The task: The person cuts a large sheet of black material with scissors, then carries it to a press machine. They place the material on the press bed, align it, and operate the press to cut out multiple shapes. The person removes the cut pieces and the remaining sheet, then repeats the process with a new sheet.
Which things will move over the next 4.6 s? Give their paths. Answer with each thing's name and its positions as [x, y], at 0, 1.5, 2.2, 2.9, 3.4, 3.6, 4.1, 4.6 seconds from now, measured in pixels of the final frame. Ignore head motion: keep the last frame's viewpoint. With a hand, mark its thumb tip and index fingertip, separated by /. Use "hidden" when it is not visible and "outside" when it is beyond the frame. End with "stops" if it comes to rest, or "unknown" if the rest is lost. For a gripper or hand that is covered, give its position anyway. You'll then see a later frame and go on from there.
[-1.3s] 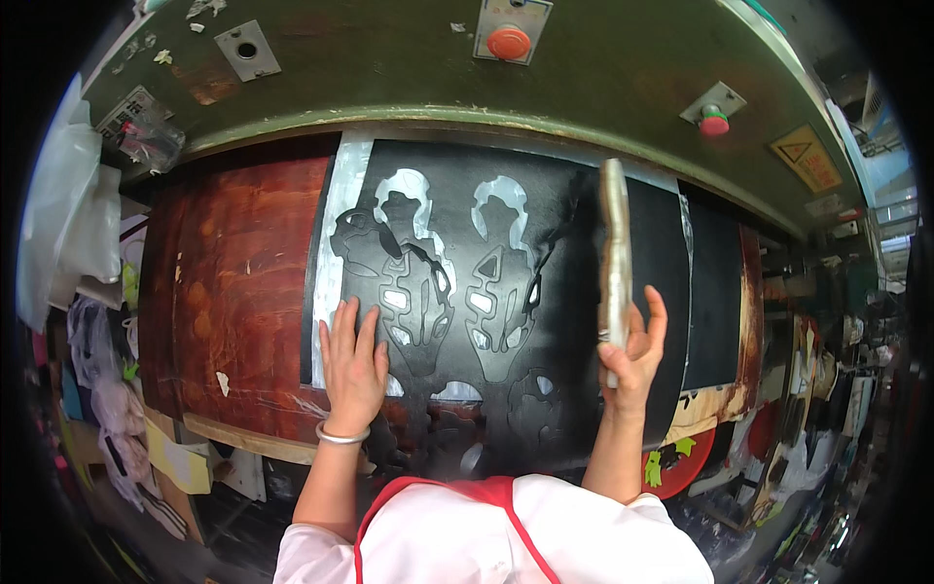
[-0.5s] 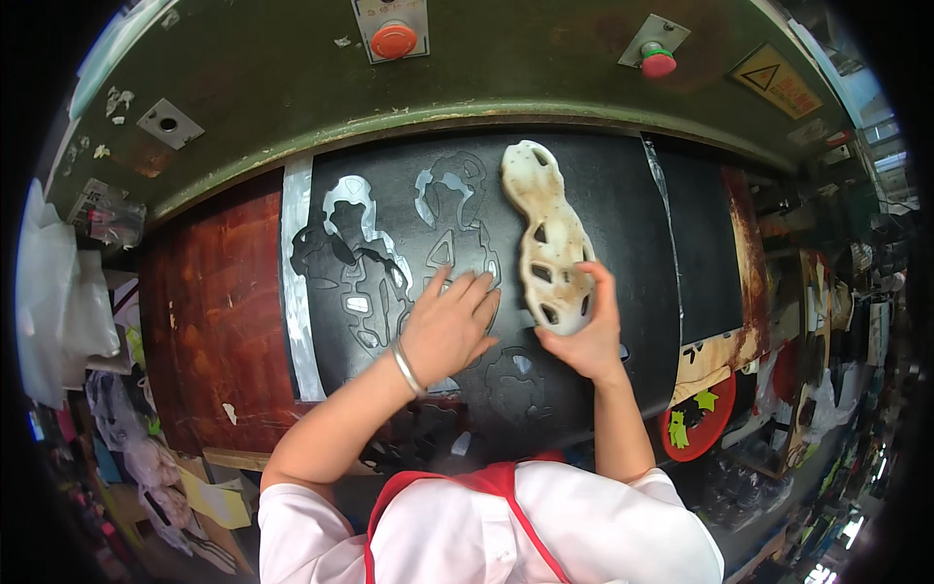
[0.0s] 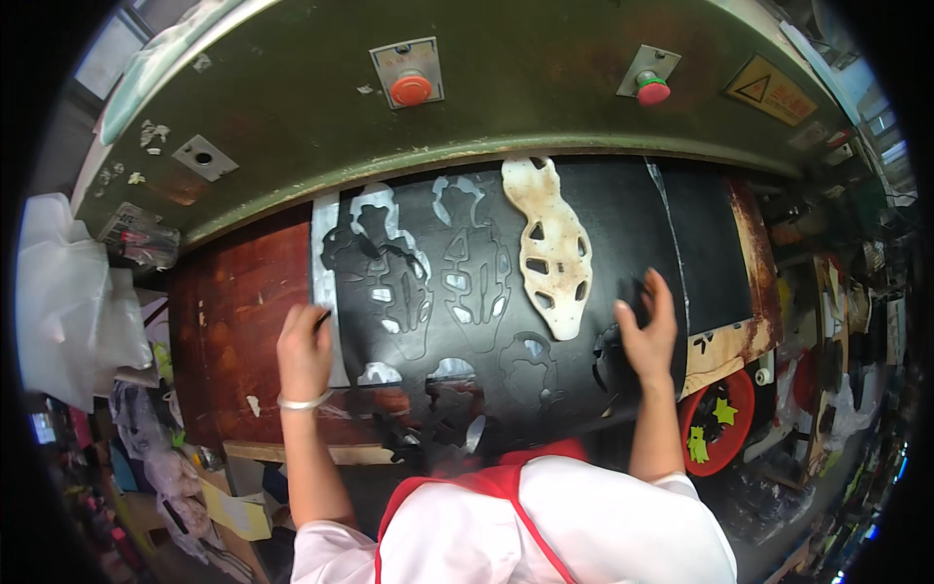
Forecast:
red-brown wooden sliding press table: [248, 336] [248, 336] [248, 336] [248, 336] [248, 336] [248, 336] [254, 288] [252, 279]
left hand: [328, 324]/[329, 311] [511, 324]/[499, 320] [506, 326]/[491, 318] [527, 295]/[527, 282] [584, 282]/[582, 280] [351, 325]/[341, 311] [354, 315]/[360, 315] [360, 297]/[357, 303]
right hand: [619, 306]/[650, 271] [830, 213]/[825, 212] [827, 196]/[825, 196] [839, 203]/[842, 205] [647, 231]/[648, 194] [603, 226]/[617, 190] [643, 163]/[663, 147] [628, 99]/[693, 101]

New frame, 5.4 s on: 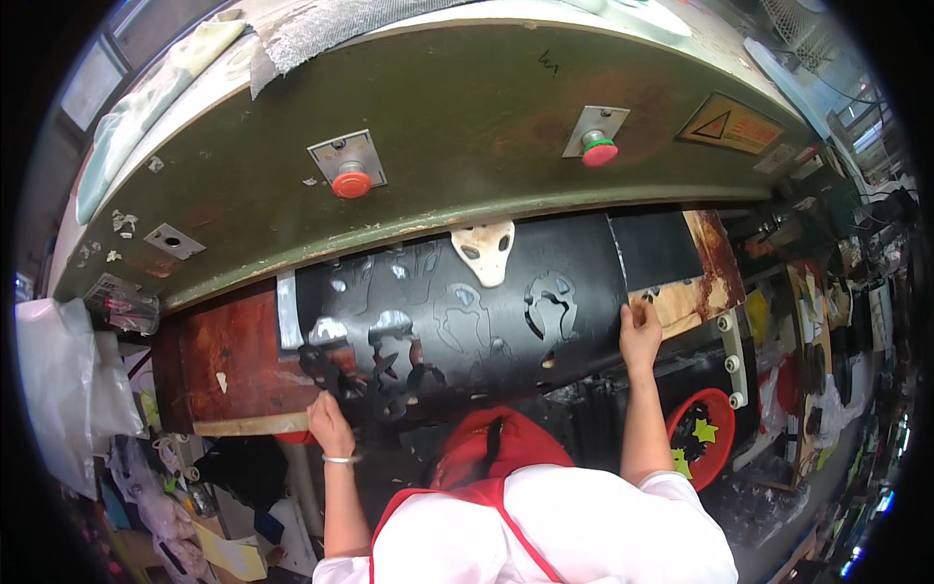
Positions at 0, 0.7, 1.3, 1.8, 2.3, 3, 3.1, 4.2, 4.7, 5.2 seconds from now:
cream shoe-shaped cutting die: [485, 248] [526, 325] [632, 306] [601, 287] [581, 261] hidden hidden [592, 290] [661, 344] [717, 366]
black sheet with cut-outs: [464, 314] [464, 314] [464, 314] [464, 314] [464, 314] [464, 314] [464, 314] [444, 344] [484, 383] [484, 383]
red-brown wooden sliding press table: [233, 365] [233, 402] [233, 402] [234, 396] [225, 375] [216, 341] [216, 342] [229, 395] [232, 422] [232, 422]
left hand: [325, 394]/[329, 390] [374, 498]/[368, 496] [370, 490]/[364, 495] [366, 479]/[361, 482] [339, 422]/[335, 424] [311, 331]/[308, 344] [311, 331]/[307, 344] [360, 493]/[344, 484] [597, 457]/[614, 431] [596, 444]/[612, 419]
right hand: [625, 303]/[631, 299] [542, 392]/[567, 318] [617, 375]/[653, 329] [593, 359]/[621, 320] [620, 286]/[634, 266] [568, 197]/[638, 166] [577, 209]/[639, 177] [585, 365]/[612, 303] [684, 379]/[672, 336] [684, 404]/[715, 381]

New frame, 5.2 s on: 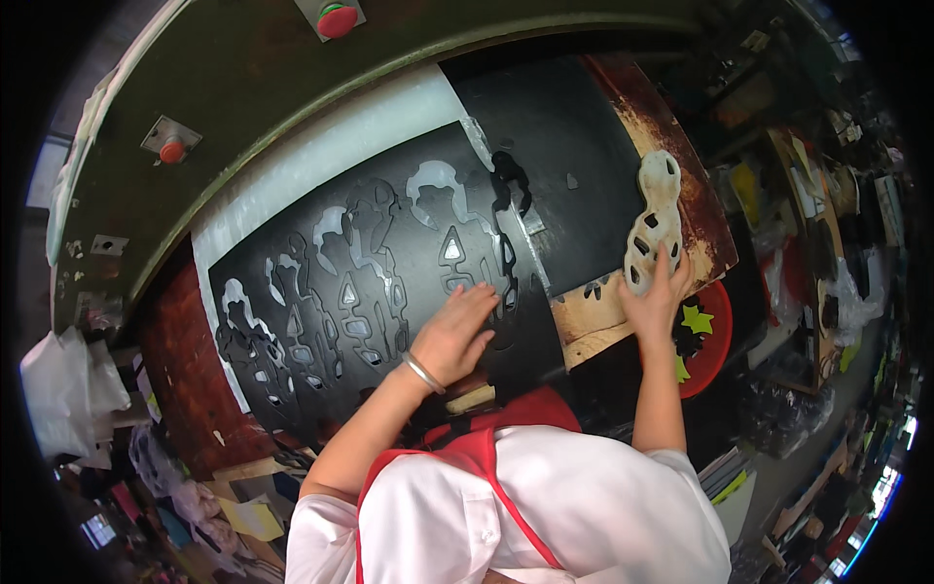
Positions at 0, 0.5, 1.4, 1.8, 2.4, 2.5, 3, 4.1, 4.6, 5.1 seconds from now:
black sheet with cut-outs: [379, 285] [373, 282] [383, 291] [379, 298] [379, 295] [381, 290] [390, 293] [363, 314] [371, 322] [346, 318]
bunch of black cut shoe pieces: [368, 277] [368, 277] [368, 277] [368, 277] [381, 279] [383, 281] [211, 183] [312, 336] [338, 305] [204, 256]
left hand: [486, 331]/[493, 297] [510, 326]/[507, 297] [404, 370]/[407, 346] [417, 401]/[418, 357] [443, 362]/[415, 351] [437, 333]/[412, 337] [92, 222]/[128, 203] [366, 424]/[360, 402] [270, 281]/[285, 284] [119, 252]/[130, 251]
right hand: [622, 276]/[658, 242] [527, 308]/[510, 306] [444, 393]/[451, 391] [455, 391]/[457, 396] [457, 371]/[452, 383] [445, 378]/[451, 384] [439, 359]/[459, 370] [396, 381]/[403, 382] [384, 398]/[413, 398] [382, 376]/[411, 390]

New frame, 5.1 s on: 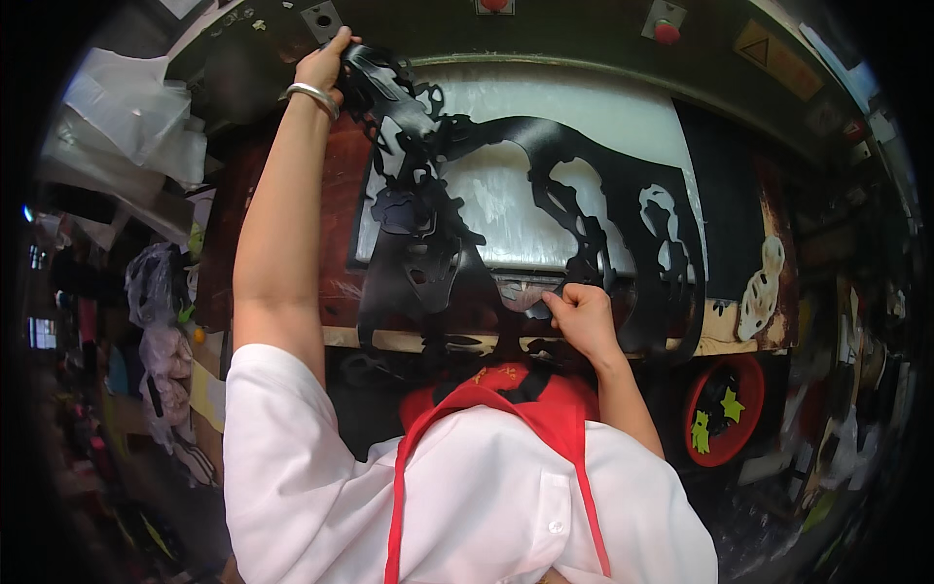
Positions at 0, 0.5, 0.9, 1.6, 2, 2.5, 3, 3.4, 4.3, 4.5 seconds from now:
black sheet with cut-outs: [525, 234] [545, 236] stops
bunch of black cut shoe pieces: [391, 109] [480, 192] [492, 204] [490, 205] [497, 217] [503, 213] [483, 192] [502, 192] stops
left hand: [351, 27]/[360, 38] [471, 176]/[491, 178] [473, 182]/[492, 188] [488, 194]/[502, 192] [522, 213]/[536, 223] [496, 204]/[509, 205] [466, 155]/[463, 146] [521, 218]/[518, 154] [474, 167]/[489, 186] [508, 187]/[496, 201]
right hand: [543, 296]/[568, 319] [481, 225]/[518, 243] [527, 225]/[529, 249] [511, 236]/[528, 250] [530, 241]/[533, 270] [537, 251]/[544, 237] [527, 225]/[530, 215] [553, 199]/[557, 206] [509, 230]/[519, 211] [515, 222]/[529, 213]

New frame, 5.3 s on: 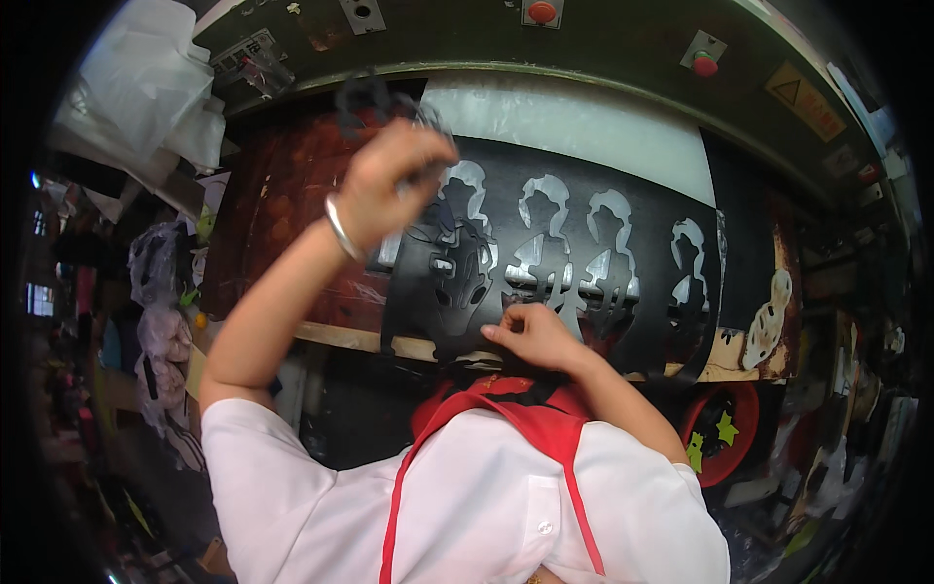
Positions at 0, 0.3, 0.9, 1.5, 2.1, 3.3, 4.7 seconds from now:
black sheet with cut-outs: [562, 255] [558, 256] [559, 252] [559, 252] [559, 252] [559, 252] [542, 248]
bunch of black cut shoe pieces: [401, 139] [442, 233] [420, 195] [450, 206] [434, 203] [452, 203] [260, 145]
left hand: [431, 179]/[446, 162] [458, 327]/[469, 308] [385, 171]/[410, 165] [467, 220]/[483, 221] [405, 205]/[420, 198] [453, 201]/[454, 193] [206, 99]/[207, 96]
right hand: [484, 334]/[503, 334] [490, 312]/[498, 323] [484, 271]/[501, 274] [495, 239]/[496, 261] [481, 235]/[481, 228] [493, 184]/[487, 220] [568, 295]/[580, 290]

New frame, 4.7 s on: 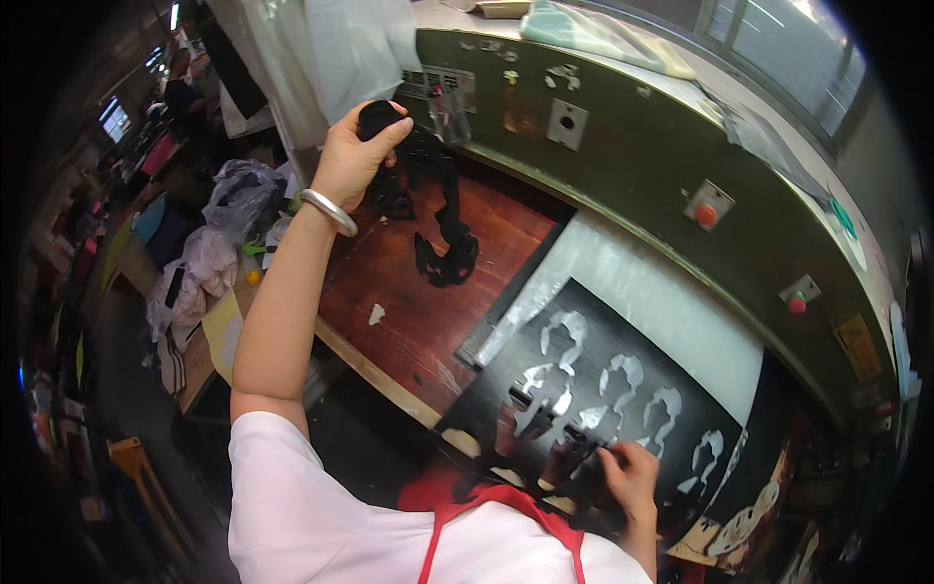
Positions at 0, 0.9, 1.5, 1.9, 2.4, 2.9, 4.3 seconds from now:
black sheet with cut-outs: [598, 401] [593, 428] outside outside outside [128, 506] hidden
bunch of black cut shoe pieces: [423, 190] [402, 276] stops
left hand: [408, 117]/[407, 112] [471, 403]/[468, 378] [608, 528]/[621, 508] outside outside [112, 533]/[105, 533] outside
right hand: [603, 452]/[614, 452] [701, 529]/[695, 532] outside outside [202, 531]/[208, 534] [136, 412]/[142, 414] outside

